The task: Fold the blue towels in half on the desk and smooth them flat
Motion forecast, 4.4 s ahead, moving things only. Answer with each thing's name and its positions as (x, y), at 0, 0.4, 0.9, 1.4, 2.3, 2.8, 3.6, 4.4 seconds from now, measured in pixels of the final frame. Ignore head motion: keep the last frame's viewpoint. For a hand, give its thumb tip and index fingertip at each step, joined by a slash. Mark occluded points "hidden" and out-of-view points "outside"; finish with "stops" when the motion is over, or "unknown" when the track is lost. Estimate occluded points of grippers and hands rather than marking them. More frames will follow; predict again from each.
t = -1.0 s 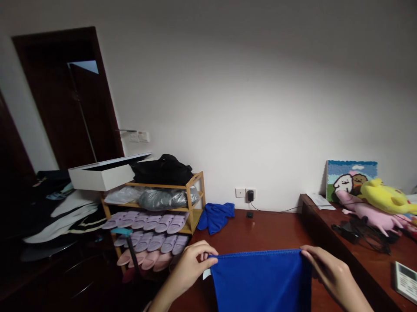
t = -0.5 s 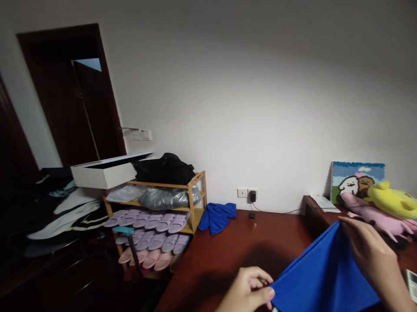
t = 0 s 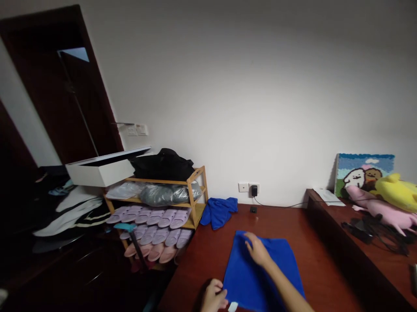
left hand: (235, 282)/(225, 284) (228, 294)/(224, 294) (219, 298)/(225, 298) (224, 293)/(230, 289) (231, 272)/(227, 256) (230, 273)/(228, 258) (255, 245)/(252, 236) (257, 243)/(256, 232)
right hand: (248, 239)/(245, 235) (287, 299)/(283, 279) (285, 286)/(287, 270) (284, 280)/(288, 267) (283, 282)/(289, 269) (277, 248)/(280, 239) (279, 251)/(282, 242) (278, 247)/(281, 239)

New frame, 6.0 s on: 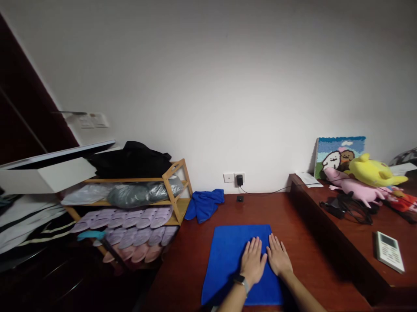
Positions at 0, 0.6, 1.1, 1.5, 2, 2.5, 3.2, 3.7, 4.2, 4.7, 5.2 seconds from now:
left hand: (262, 253)/(259, 239) (225, 257)/(220, 244) (225, 255)/(221, 242) (271, 277)/(270, 258) (220, 288)/(214, 269) (219, 288)/(215, 269) (255, 254)/(255, 241) (222, 252)/(216, 240) (222, 252)/(217, 240) (258, 236)/(257, 226) (218, 237)/(214, 228)
right hand: (267, 248)/(270, 237) (268, 253)/(271, 241) (270, 273)/(273, 257) (271, 277)/(273, 260) (271, 276)/(274, 259) (264, 253)/(269, 242) (265, 253)/(270, 242) (262, 244)/(266, 234) (262, 235)/(266, 226) (263, 235)/(266, 226) unknown

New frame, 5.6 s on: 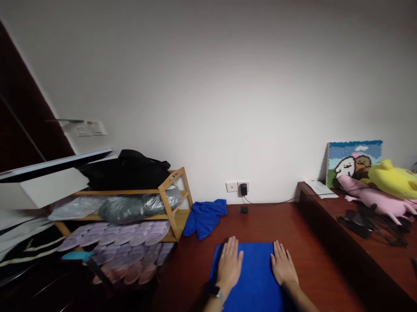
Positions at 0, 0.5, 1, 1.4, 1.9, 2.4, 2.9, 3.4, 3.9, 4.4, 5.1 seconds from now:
left hand: (242, 252)/(238, 239) (236, 255)/(232, 242) (227, 255)/(222, 242) (227, 254)/(223, 241) (266, 272)/(261, 254) (228, 278)/(220, 261) (232, 274)/(224, 258) (257, 294)/(251, 272) (223, 300)/(215, 278) outside/(271, 288) outside/(215, 287)

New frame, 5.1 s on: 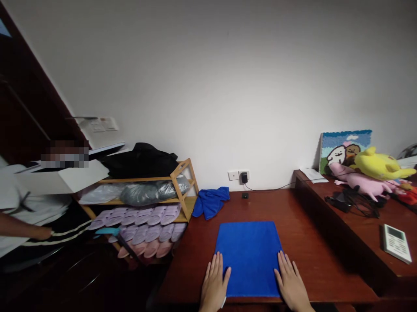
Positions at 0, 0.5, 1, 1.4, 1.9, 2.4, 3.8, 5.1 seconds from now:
small square blue towel: (250, 257) (250, 257) (250, 257) (250, 257) (250, 257) (262, 241) (277, 204) (277, 204)
large blue towel: (211, 201) (211, 201) (211, 201) (211, 201) (211, 201) (211, 201) (211, 204) (252, 226)
left hand: (227, 271)/(221, 254) (227, 271)/(221, 253) (240, 254)/(235, 240) (244, 232)/(240, 223) (195, 246)/(192, 237) (195, 246)/(194, 239) (196, 247)/(192, 238) (198, 247)/(202, 236)
right hand: (274, 271)/(277, 255) (268, 232)/(271, 223) (267, 233)/(271, 224) (266, 234)/(270, 224) (266, 231)/(269, 221) (252, 250)/(256, 237) (218, 216)/(217, 209) (257, 138)/(266, 138)

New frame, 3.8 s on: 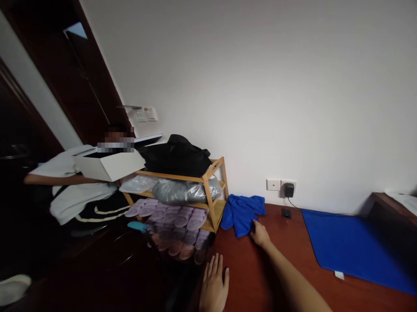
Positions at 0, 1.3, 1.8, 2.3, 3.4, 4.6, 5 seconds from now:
large blue towel: (244, 213) hidden hidden hidden hidden hidden outside
left hand: (226, 269)/(222, 254) (230, 274)/(235, 258) (260, 242)/(258, 231) (355, 281)/(354, 263) unknown

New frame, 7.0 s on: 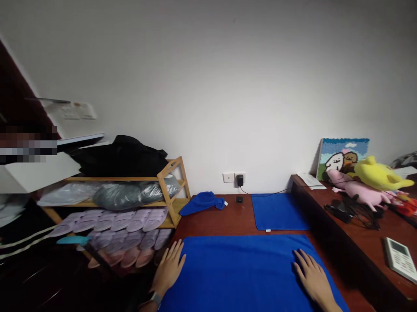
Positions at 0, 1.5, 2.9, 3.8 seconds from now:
left hand: (184, 255)/(186, 243) (198, 247)/(198, 235) (192, 247)/(191, 235) (192, 247)/(192, 235)
right hand: (294, 263)/(294, 250) (268, 246)/(270, 234) (261, 244)/(263, 233) (247, 243)/(247, 235)

